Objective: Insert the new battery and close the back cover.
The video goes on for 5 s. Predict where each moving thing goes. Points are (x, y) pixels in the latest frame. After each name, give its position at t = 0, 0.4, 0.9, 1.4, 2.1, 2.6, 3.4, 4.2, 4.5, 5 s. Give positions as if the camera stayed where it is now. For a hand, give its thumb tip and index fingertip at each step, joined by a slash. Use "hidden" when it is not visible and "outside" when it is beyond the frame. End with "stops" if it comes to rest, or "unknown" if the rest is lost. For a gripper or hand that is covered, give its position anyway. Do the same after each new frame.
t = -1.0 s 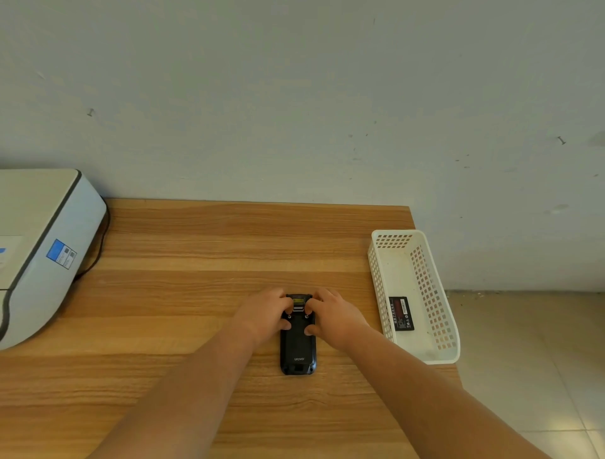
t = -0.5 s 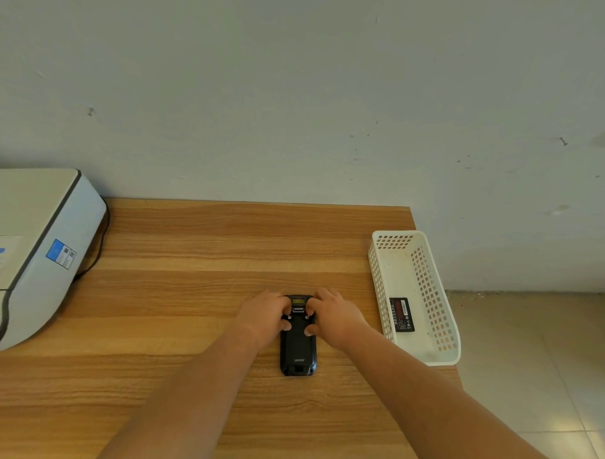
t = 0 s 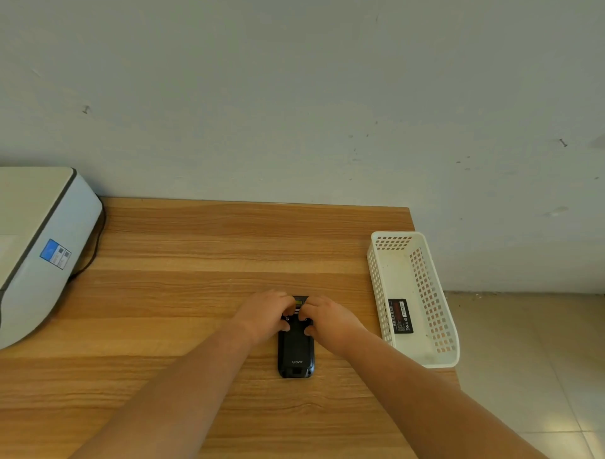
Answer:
left hand: (292, 321)/(294, 309) (289, 321)/(292, 311) (286, 321)/(290, 312) (287, 323)/(287, 310) (292, 328)/(286, 308) (291, 328)/(285, 308) (290, 329)/(285, 308) (290, 328)/(284, 309) (291, 329)/(285, 309) (291, 321)/(279, 311)
right hand: (305, 327)/(299, 313) (301, 333)/(298, 312) (302, 331)/(300, 310) (302, 332)/(300, 310) (303, 330)/(307, 314) (304, 330)/(308, 316) (303, 330)/(302, 310) (304, 331)/(302, 308) (304, 333)/(305, 308) (299, 322)/(311, 322)

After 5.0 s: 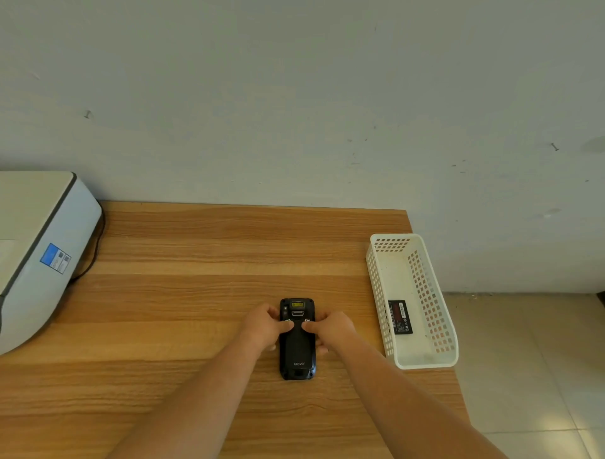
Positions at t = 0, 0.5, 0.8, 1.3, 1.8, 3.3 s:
left hand: (292, 323)/(281, 313) (292, 322)/(280, 315) (290, 325)/(282, 315) (289, 336)/(282, 318) (290, 345)/(282, 322) (288, 351)/(280, 336)
right hand: (300, 324)/(312, 324) (302, 323)/(315, 320) (306, 328)/(315, 323) (303, 336)/(315, 331) (307, 346)/(315, 336) (312, 350)/(317, 342)

